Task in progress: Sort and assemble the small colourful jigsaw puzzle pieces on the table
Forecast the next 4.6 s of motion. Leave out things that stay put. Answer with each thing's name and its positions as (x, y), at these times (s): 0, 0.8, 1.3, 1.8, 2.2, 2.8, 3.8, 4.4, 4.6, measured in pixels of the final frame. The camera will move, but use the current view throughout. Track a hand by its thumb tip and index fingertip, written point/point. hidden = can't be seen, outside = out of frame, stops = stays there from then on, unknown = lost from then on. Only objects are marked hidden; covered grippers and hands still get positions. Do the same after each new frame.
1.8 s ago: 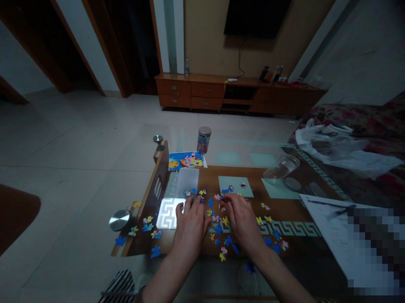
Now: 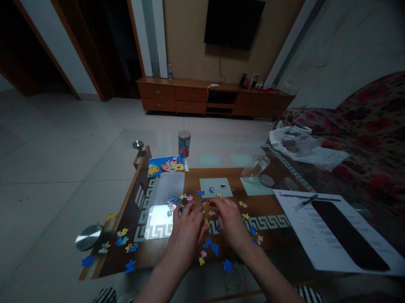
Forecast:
left hand: (203, 223)/(205, 217) (208, 221)/(206, 210) (203, 221)/(202, 211) (204, 223)/(203, 214) (202, 223)/(203, 214) (202, 223)/(202, 214) (197, 220)/(200, 216) (191, 220)/(194, 220) (189, 224)/(191, 222)
right hand: (223, 213)/(208, 204) (228, 203)/(216, 191) (226, 201)/(213, 189) (233, 196)/(223, 182) (236, 199)/(225, 185) (241, 202)/(227, 189) (232, 204)/(230, 205) (230, 215)/(227, 218) (233, 215)/(230, 218)

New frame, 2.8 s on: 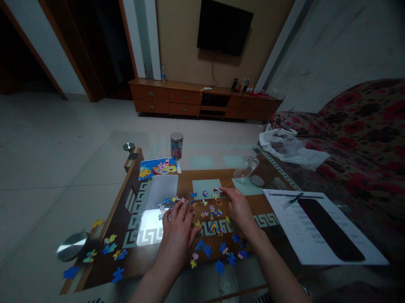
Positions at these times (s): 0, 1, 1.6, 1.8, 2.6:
left hand: (194, 224)/(194, 216) (189, 222)/(192, 217) (183, 222)/(186, 221) (181, 226)/(183, 224) outside/(207, 277)
right hand: (232, 202)/(219, 189) (223, 204)/(222, 205) (221, 215)/(219, 218) (224, 215)/(222, 218) (245, 279)/(222, 260)

